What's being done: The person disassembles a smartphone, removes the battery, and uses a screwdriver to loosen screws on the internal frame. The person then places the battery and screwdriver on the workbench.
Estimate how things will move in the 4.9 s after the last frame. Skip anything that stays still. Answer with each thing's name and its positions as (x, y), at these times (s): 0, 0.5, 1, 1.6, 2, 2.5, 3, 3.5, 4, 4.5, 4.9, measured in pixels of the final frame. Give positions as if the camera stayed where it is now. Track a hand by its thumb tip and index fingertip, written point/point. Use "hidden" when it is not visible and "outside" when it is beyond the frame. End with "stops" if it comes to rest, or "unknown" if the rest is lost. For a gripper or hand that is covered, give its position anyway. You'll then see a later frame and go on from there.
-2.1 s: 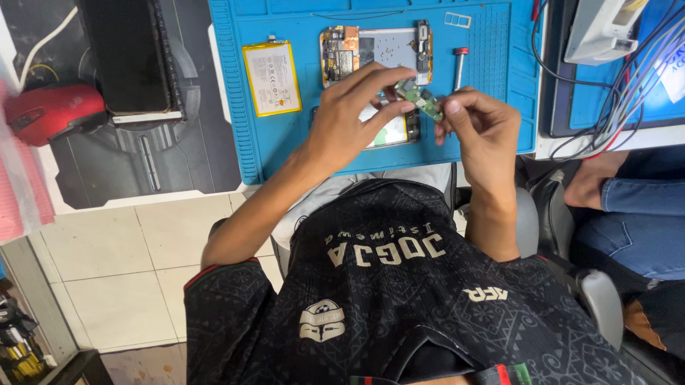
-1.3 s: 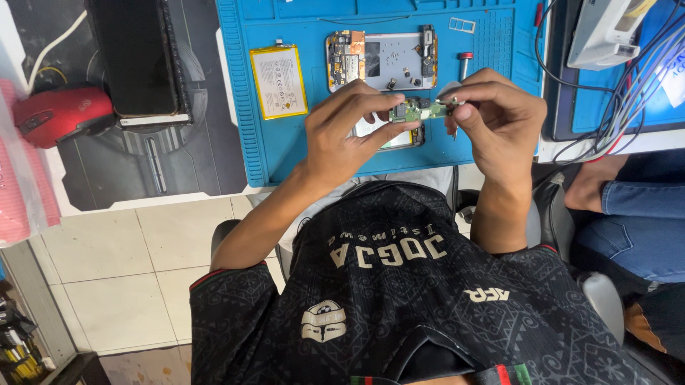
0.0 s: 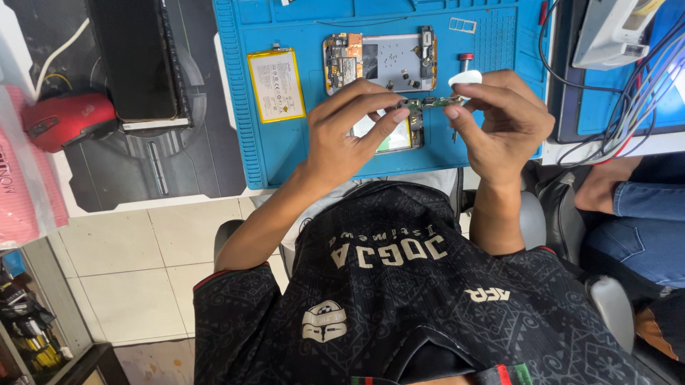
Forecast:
small green circuit board: (430, 103) (434, 97) (433, 61) (425, 63) stops
thin metal pry pick: (466, 79) (465, 76) (457, 59) (471, 62) (505, 52) (489, 59) (449, 95) (400, 136) (379, 144) (371, 147) (368, 152)
left hand: (405, 111)/(399, 101) (407, 102)/(399, 96) (375, 278)/(400, 243) outside outside (446, 365)/(502, 342) (362, 163)/(355, 100) (351, 170)/(350, 111) (361, 161)/(368, 129) stops
right hand: (447, 105)/(462, 82) (435, 108)/(456, 81) (432, 83)/(451, 64) (452, 78)/(463, 64) (485, 62)/(497, 48) (474, 77)/(479, 63) (448, 105)/(441, 80) (410, 142)/(402, 133) (393, 153)/(382, 144) (393, 157)/(379, 146) (381, 162)/(377, 152)

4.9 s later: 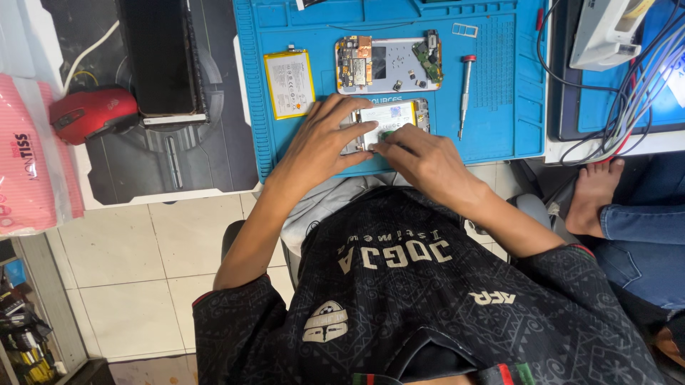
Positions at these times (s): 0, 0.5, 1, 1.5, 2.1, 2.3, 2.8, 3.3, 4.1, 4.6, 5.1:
thin metal pry pick: (374, 148) (373, 153) (399, 149) (407, 148) (413, 151) (423, 104) (363, 102) hidden hidden hidden hidden
right hand: (386, 158)/(382, 147) (382, 165)/(376, 155) (404, 163)/(400, 153) (410, 161)/(410, 155) (416, 160)/(421, 158) (430, 116)/(428, 100) (382, 106)/(370, 99) (369, 108)/(364, 98) (375, 108)/(368, 98) (394, 104)/(383, 93) (413, 105)/(399, 93)

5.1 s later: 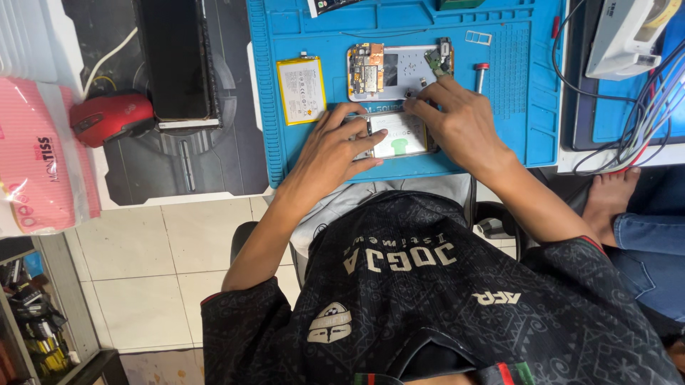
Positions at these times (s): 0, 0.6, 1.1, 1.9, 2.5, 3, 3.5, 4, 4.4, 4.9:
thin metal pry pick: hidden hidden hidden (409, 119) (386, 153) (382, 155) (379, 157) (385, 160) (390, 157) (469, 115)
white battery with green pull tab: (398, 135) (398, 135) (398, 135) (398, 135) (398, 135) (398, 135) (398, 135) (399, 131) (403, 128) (413, 123)
left hand: (379, 165)/(385, 135) (379, 165)/(385, 135) (379, 165)/(384, 135) (379, 164)/(382, 134) (376, 169)/(385, 129) (376, 170)/(380, 132) (375, 169)/(379, 130) (378, 169)/(381, 134) (380, 161)/(382, 129) (386, 135)/(387, 123)
right hand: (423, 114)/(409, 102) (429, 107)/(420, 99) (418, 112)/(407, 100) (422, 127)/(418, 120) (403, 165)/(393, 155) (402, 165)/(390, 153) (401, 170)/(390, 158) (387, 173)/(391, 170) (389, 167)/(392, 169) (461, 119)/(472, 119)

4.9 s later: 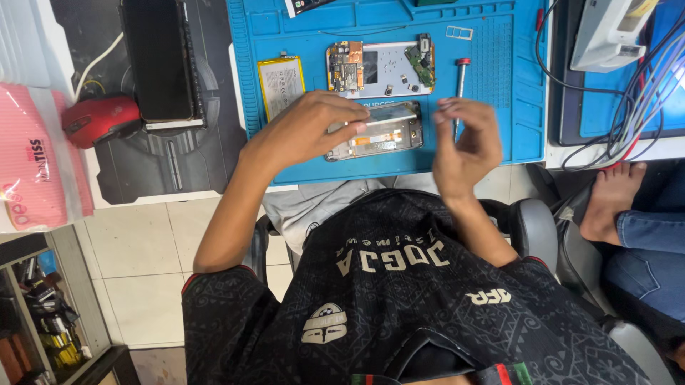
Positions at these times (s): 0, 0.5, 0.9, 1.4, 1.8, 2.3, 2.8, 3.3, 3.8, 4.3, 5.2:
thin metal pry pick: (445, 107) (473, 88) (494, 72) hidden hidden hidden hidden hidden (486, 22) (472, 57) (471, 61)
white battery with green pull tab: (385, 117) (380, 100) (377, 89) (385, 119) (445, 36) (397, 62) (391, 69) (389, 71) stops
left hand: (362, 130)/(365, 118) (358, 96)/(357, 95) (352, 84)/(350, 83) (362, 96)/(363, 114) (311, 63)/(290, 22) (350, 103)/(337, 48) (369, 102)/(381, 22) (370, 102)/(382, 23) (366, 103)/(378, 26) (341, 128)/(349, 102) (346, 171)/(340, 113)
right hand: (437, 111)/(448, 111) (469, 90)/(484, 88) (490, 75)/(498, 66) (420, 112)/(417, 85) (470, 44)/(482, 12) (422, 62)/(422, 35) (411, 66)/(409, 36) (415, 61)/(423, 38) (486, 29)/(488, 9) (477, 58)/(479, 49) (376, 131)/(367, 120)

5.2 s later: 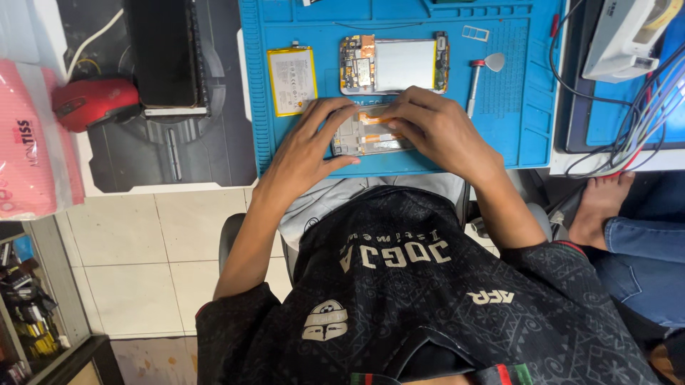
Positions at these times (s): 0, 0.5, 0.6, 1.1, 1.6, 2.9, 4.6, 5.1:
left hand: (359, 168)/(356, 108) (360, 160)/(359, 110) (360, 161)/(359, 122) (360, 160)/(360, 134) (358, 160)/(362, 138) (374, 164)/(386, 138) (361, 160)/(348, 100) (384, 161)/(358, 84)
right hand: (392, 128)/(383, 117) (411, 141)/(399, 130) (412, 145)/(403, 133) (418, 153)/(405, 138) (406, 150)/(398, 137) (398, 161)/(401, 139) (495, 67)/(520, 64) unknown

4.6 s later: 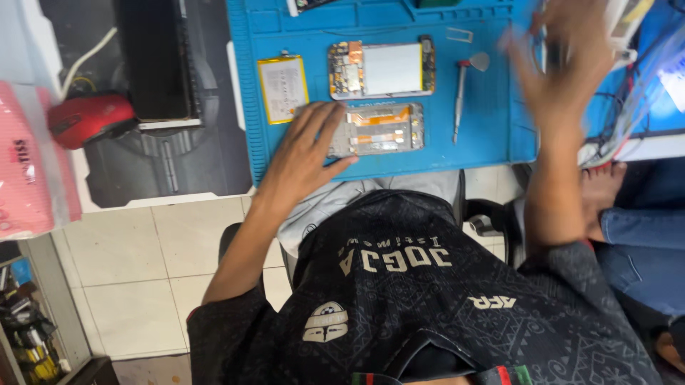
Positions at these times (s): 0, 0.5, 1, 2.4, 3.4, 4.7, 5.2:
gray phone frame with orange flex cables: (376, 129) (381, 133) (356, 103) (306, 79) (300, 76) stops
left hand: (356, 163)/(341, 104) (378, 163)/(351, 89) (301, 70)/(349, 20) (246, 73)/(323, 23) (241, 81)/(312, 29) (244, 82)/(316, 32) (241, 91)/(310, 37)

